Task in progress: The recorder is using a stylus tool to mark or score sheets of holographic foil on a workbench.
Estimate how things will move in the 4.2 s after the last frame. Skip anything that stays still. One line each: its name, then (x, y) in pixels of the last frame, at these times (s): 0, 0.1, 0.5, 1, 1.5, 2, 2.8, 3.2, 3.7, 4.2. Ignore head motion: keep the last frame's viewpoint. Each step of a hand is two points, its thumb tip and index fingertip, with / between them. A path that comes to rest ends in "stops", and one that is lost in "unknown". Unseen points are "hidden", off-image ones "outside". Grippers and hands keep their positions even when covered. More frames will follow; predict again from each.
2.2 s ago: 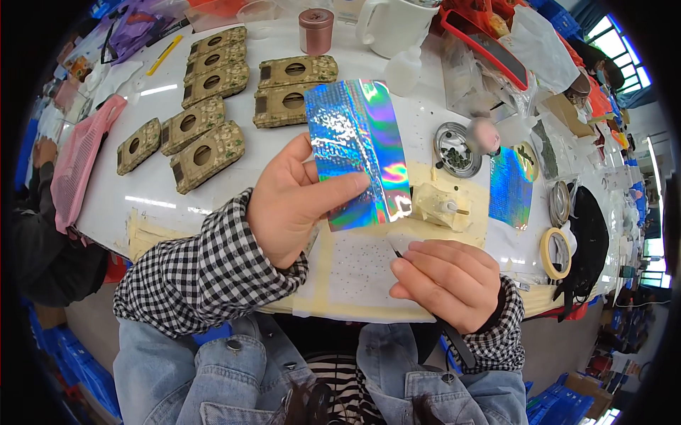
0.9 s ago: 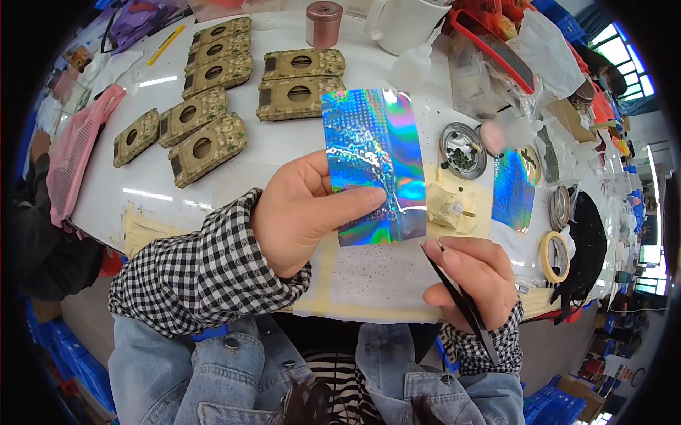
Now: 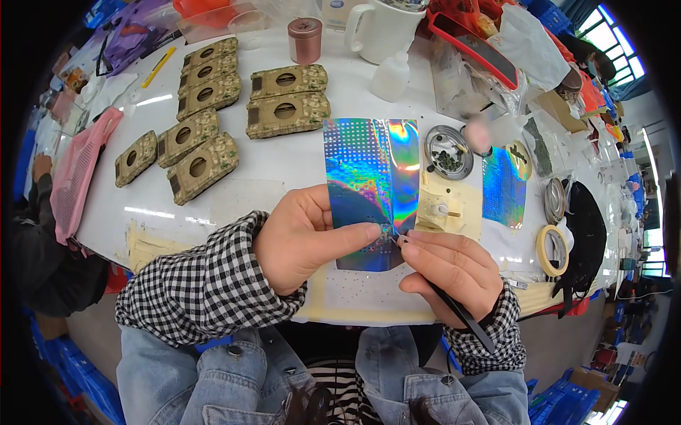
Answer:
black tweezers: (447, 297) (447, 297) (448, 296) (445, 301) (451, 302) (435, 324) (441, 320) (445, 317) (441, 314) (440, 314)
right hand: (399, 281)/(404, 248) (400, 280)/(405, 247) (399, 278)/(406, 246) (398, 276)/(404, 247) (400, 283)/(408, 248) (393, 283)/(399, 260) (397, 290)/(402, 259) (402, 297)/(403, 263) (398, 293)/(402, 261) (397, 293)/(401, 261)

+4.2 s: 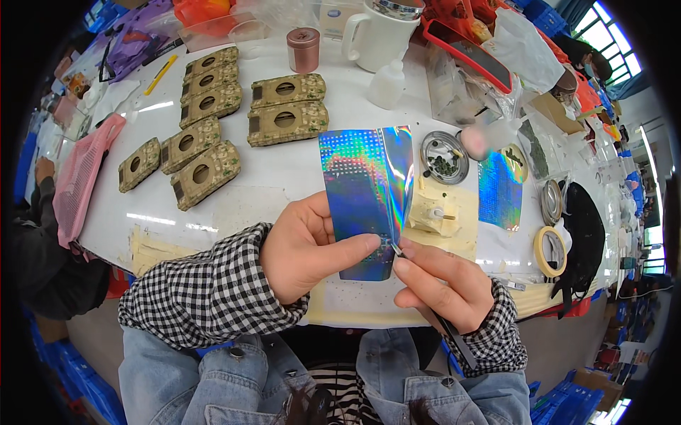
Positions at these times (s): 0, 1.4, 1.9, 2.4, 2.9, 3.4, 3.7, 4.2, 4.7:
holographic foil sheet: (366, 202) (370, 203) (368, 203) (368, 204) (369, 205) (370, 205) (371, 205) (347, 170) (347, 169)
black tweezers: (436, 314) (432, 309) (429, 308) (425, 308) (427, 320) (429, 319) (431, 319) (432, 335) (419, 330)
left hand: (373, 239)/(384, 210) (371, 243)/(376, 196) (368, 242)/(375, 196) (373, 243)/(377, 194) (371, 242)/(377, 198) (371, 244)/(377, 197) (372, 244)/(378, 196) (353, 194)/(355, 158) (351, 191)/(355, 153)
right hand: (394, 295)/(397, 263) (392, 290)/(396, 260) (392, 286)/(394, 258) (393, 281)/(395, 254) (389, 284)/(391, 259) (390, 288)/(394, 261) (391, 289)/(396, 260) (394, 308)/(394, 286) (396, 301)/(385, 283)

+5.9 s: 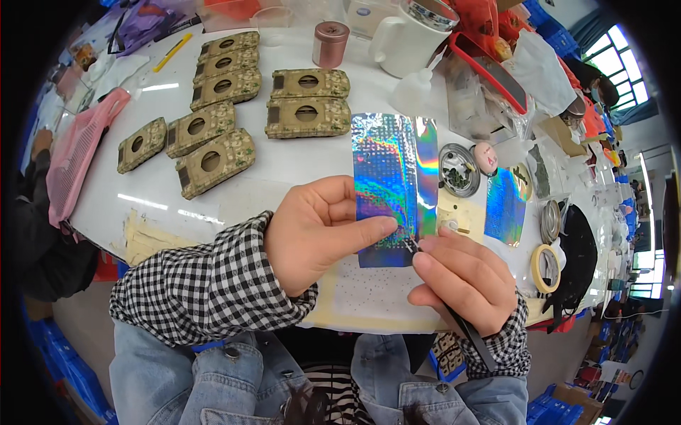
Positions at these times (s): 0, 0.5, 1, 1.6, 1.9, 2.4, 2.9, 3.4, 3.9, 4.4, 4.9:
black tweezers: (453, 310) (442, 309) (464, 295) (459, 300) (444, 307) (442, 310) (440, 313) (441, 313) (437, 318) stops
left hand: (386, 224)/(395, 198) (386, 236)/(395, 202) (385, 228)/(390, 205) (379, 237)/(385, 202) (382, 233)/(384, 204) stops
right hand: (406, 290)/(416, 257) (402, 281)/(410, 250) (410, 282)/(416, 243) (410, 274)/(412, 244) (405, 276)/(409, 247) unknown

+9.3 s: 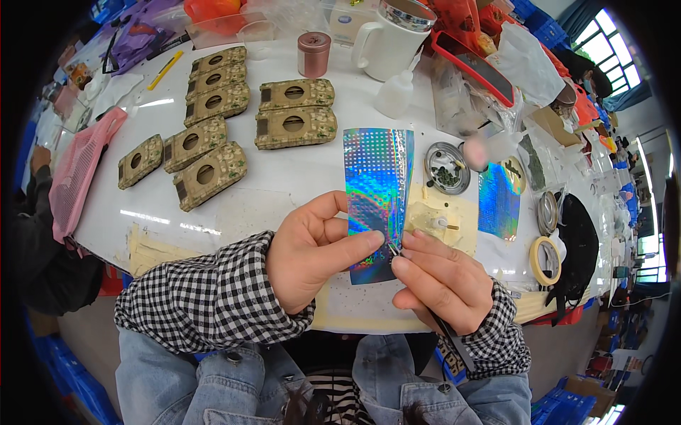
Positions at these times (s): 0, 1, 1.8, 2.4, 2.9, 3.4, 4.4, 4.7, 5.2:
holographic foil sheet: (378, 204) (377, 205) (349, 153) (349, 154) (356, 159) (374, 184) (376, 187) (377, 188) (371, 191)
black tweezers: (432, 312) (440, 314) (399, 314) (396, 307) (432, 313) (454, 288) (441, 299) (434, 288) (437, 287)
left hand: (372, 234)/(377, 206) (374, 234)/(378, 206) (338, 178)/(343, 148) (342, 176)/(349, 147) (345, 181)/(355, 154) (363, 216)/(373, 193) (359, 224)/(368, 197) (360, 229)/(366, 202) (361, 226)/(350, 188)
right hand: (389, 297)/(396, 261) (393, 293)/(399, 258) (373, 292)/(363, 269) (369, 306)/(373, 278) (399, 344)/(409, 287) (403, 286)/(420, 236) (393, 292)/(401, 247) (397, 276)/(404, 241) (399, 268)/(405, 241)

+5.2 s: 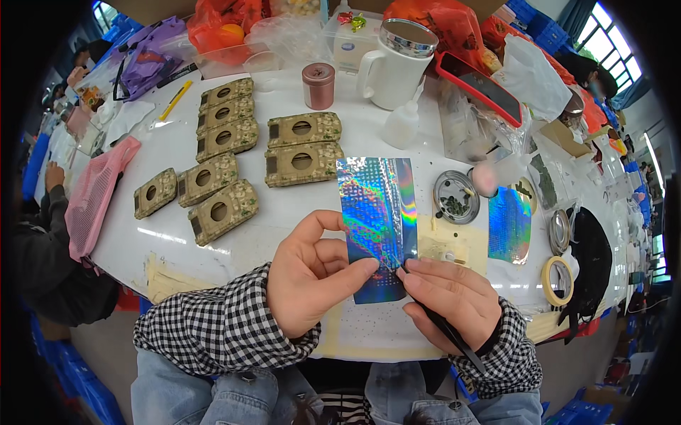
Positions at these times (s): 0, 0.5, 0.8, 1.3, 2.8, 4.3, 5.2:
holographic foil sheet: (378, 228) (377, 225) (374, 227) (370, 228) (375, 230) (345, 179) (381, 216)
black tweezers: (441, 322) (441, 322) (442, 323) (439, 325) (440, 349) (390, 350) (444, 319)
left hand: (368, 264)/(358, 225) (370, 264)/(356, 225) (369, 266)/(356, 227) (370, 265)/(362, 230) (370, 261)/(365, 228) (341, 197)/(331, 176) (368, 250)/(366, 218)
right hand: (405, 303)/(409, 279) (410, 299)/(411, 278) (409, 298)/(410, 277) (409, 300)/(408, 281) (400, 311)/(405, 287) (376, 336)/(363, 321) (406, 306)/(415, 271)

